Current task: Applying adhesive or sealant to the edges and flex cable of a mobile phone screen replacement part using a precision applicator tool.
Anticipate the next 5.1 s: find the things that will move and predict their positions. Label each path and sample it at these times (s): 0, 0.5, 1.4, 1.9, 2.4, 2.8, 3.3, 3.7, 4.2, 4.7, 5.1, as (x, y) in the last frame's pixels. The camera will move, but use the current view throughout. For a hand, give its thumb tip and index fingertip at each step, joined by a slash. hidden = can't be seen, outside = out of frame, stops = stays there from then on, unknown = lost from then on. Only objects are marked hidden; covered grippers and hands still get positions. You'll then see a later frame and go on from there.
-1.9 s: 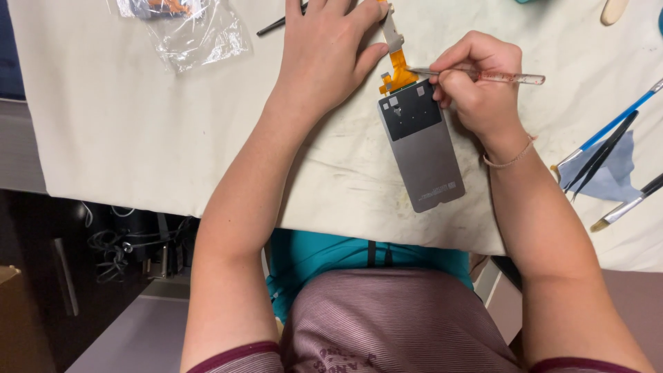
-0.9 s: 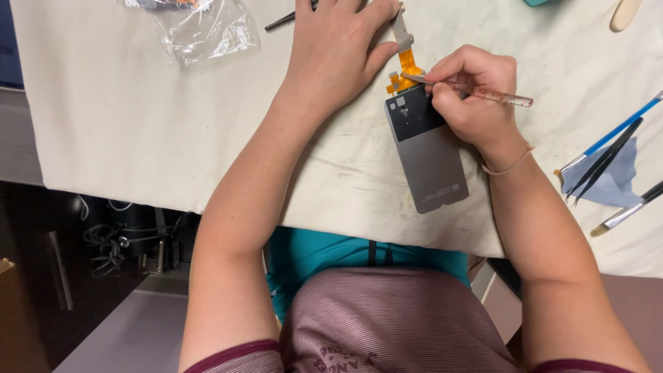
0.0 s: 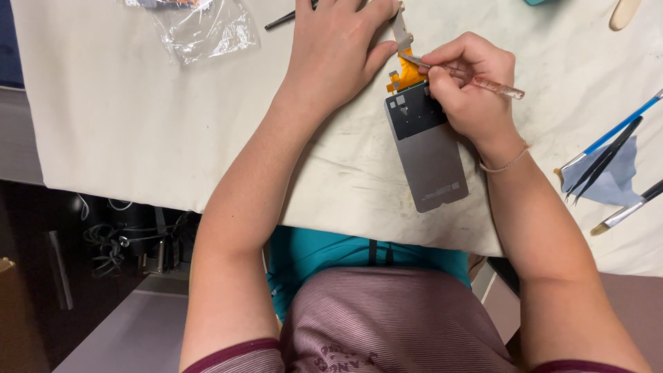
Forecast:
small brush with clear pinkish handle: (462, 76) (478, 51) (486, 44) (484, 43) (486, 39) (480, 39) (477, 40) (474, 39) (474, 43) (471, 47) (471, 40)
left hand: (394, 44)/(386, 14) (396, 42)/(390, 12) (392, 40)/(386, 11) (392, 41)/(386, 11) (390, 43)/(386, 10) (391, 43)/(386, 10) (403, 81)/(386, 12) stops
right hand: (438, 67)/(429, 64) (442, 55)/(430, 52) (454, 55)/(438, 50) (453, 52)/(442, 46) (455, 41)/(445, 37) (449, 42)/(440, 38) (448, 44)/(435, 38) (444, 35)/(436, 32) (456, 47)/(441, 38) (453, 50)/(440, 43) (448, 44)/(440, 39)

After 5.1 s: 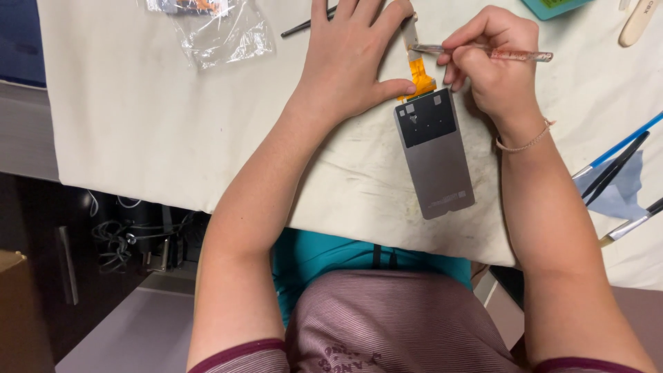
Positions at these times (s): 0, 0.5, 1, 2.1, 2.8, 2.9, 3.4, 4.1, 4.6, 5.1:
small brush with clear pinkish handle: (482, 53) (474, 54) (470, 54) (473, 54) (476, 47) (475, 50) (476, 44) (472, 45) (478, 43) (467, 43)
left hand: (414, 91)/(400, 22) (413, 91)/(400, 21) (413, 90)/(400, 19) (414, 89)/(401, 18) (412, 91)/(399, 16) (412, 91)/(399, 14) (414, 90)/(397, 15) (413, 89)/(397, 10) (414, 90)/(398, 6) (415, 89)/(399, 2)
right hand: (460, 56)/(451, 51) (456, 54)/(449, 49) (454, 51)/(447, 46) (453, 48)/(447, 44) (453, 41)/(447, 36) (455, 45)/(448, 39) (460, 41)/(446, 33) (462, 52)/(442, 32) (472, 45)/(448, 31) (462, 46)/(461, 34)

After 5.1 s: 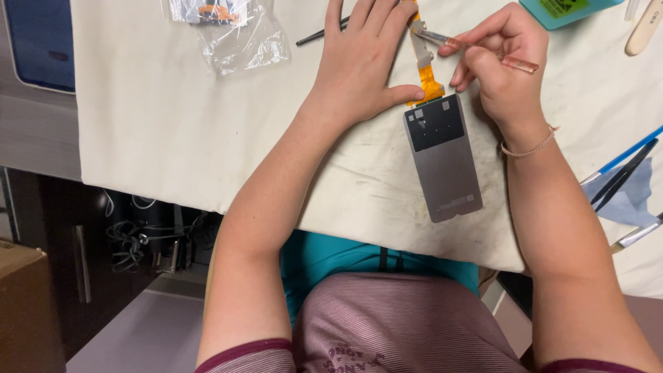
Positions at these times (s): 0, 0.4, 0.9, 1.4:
left hand: (425, 95)/(410, 12) (424, 96)/(411, 1) (425, 99)/(416, 29) (418, 107)/(416, 32)
right hand: (471, 53)/(470, 42) (465, 44)/(467, 42) (468, 40)/(474, 37) (460, 45)/(464, 43)

